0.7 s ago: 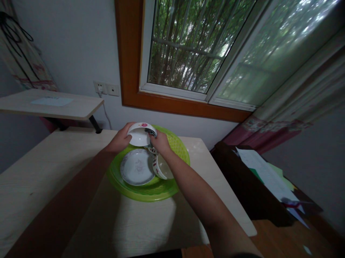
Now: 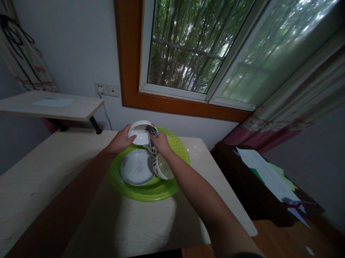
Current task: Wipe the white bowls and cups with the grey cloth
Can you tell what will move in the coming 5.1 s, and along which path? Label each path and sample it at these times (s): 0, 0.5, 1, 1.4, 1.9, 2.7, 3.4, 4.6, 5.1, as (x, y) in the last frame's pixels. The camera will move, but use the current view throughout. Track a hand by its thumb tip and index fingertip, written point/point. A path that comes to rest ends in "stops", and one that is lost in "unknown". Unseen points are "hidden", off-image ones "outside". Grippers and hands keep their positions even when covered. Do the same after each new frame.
left hand: (136, 135)/(135, 126) (131, 138)/(137, 125) (136, 136)/(135, 125) (132, 137)/(136, 126) (135, 136)/(136, 124) (133, 138)/(138, 124) (132, 138)/(138, 127) (132, 141)/(137, 130) (133, 142)/(138, 131)

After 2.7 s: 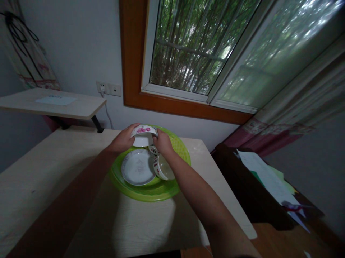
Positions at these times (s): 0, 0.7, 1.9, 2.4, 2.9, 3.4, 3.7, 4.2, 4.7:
left hand: (134, 137)/(139, 124) (133, 137)/(139, 127) (133, 141)/(138, 130) (134, 141)/(140, 131) (136, 133)/(139, 129) (137, 132)/(140, 130) (138, 135)/(140, 130) (136, 134)/(139, 128) (133, 129)/(135, 127)
right hand: (153, 135)/(152, 131) (152, 135)/(153, 133) (150, 137)/(151, 138) (151, 133)/(152, 138) (151, 130)/(150, 139) (151, 138)/(151, 138) (147, 141)/(150, 136) (148, 136)/(152, 136) (152, 129)/(153, 134)

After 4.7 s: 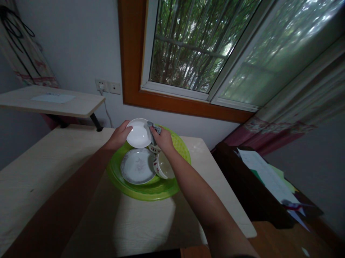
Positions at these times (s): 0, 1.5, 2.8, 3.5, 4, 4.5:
grey cloth: (153, 129) (137, 140) (150, 129) (164, 125) (152, 129) (147, 132)
right hand: (152, 127)/(153, 132) (134, 147)/(138, 148) (161, 124)/(157, 125) (172, 121)/(169, 115) (158, 125)/(151, 118) (152, 129)/(157, 118)

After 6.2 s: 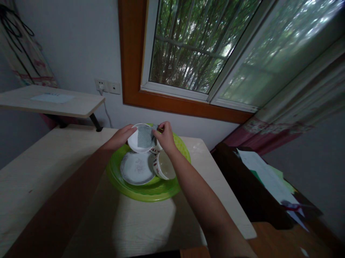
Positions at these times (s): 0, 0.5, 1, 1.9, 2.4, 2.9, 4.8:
white bowl with flower pattern: (141, 138) (141, 139) (141, 140) (142, 139) (143, 140) (147, 131) (145, 131)
left hand: (138, 129)/(140, 129) (138, 129)/(141, 130) (140, 130)/(144, 129) (138, 130)/(140, 131) (140, 134)/(138, 132) (140, 139)/(138, 122) (138, 136)/(137, 122)
right hand: (154, 130)/(158, 128) (156, 135)/(153, 129) (157, 129)/(156, 124) (149, 136)/(153, 133) (149, 137)/(151, 141) (152, 131)/(151, 133) unknown

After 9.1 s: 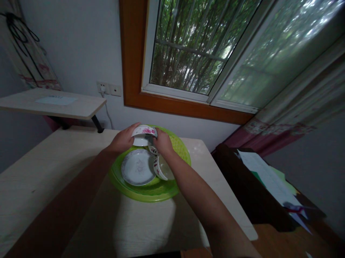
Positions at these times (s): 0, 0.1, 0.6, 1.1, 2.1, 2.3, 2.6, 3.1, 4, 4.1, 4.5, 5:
left hand: (133, 138)/(140, 124) (133, 137)/(140, 123) (135, 136)/(139, 123) (132, 139)/(141, 124) (130, 137)/(137, 126) (130, 137)/(137, 125) (132, 134)/(135, 125) (132, 134)/(134, 131) (136, 135)/(136, 126) (134, 134)/(137, 125) (132, 136)/(141, 124) (135, 134)/(136, 121)

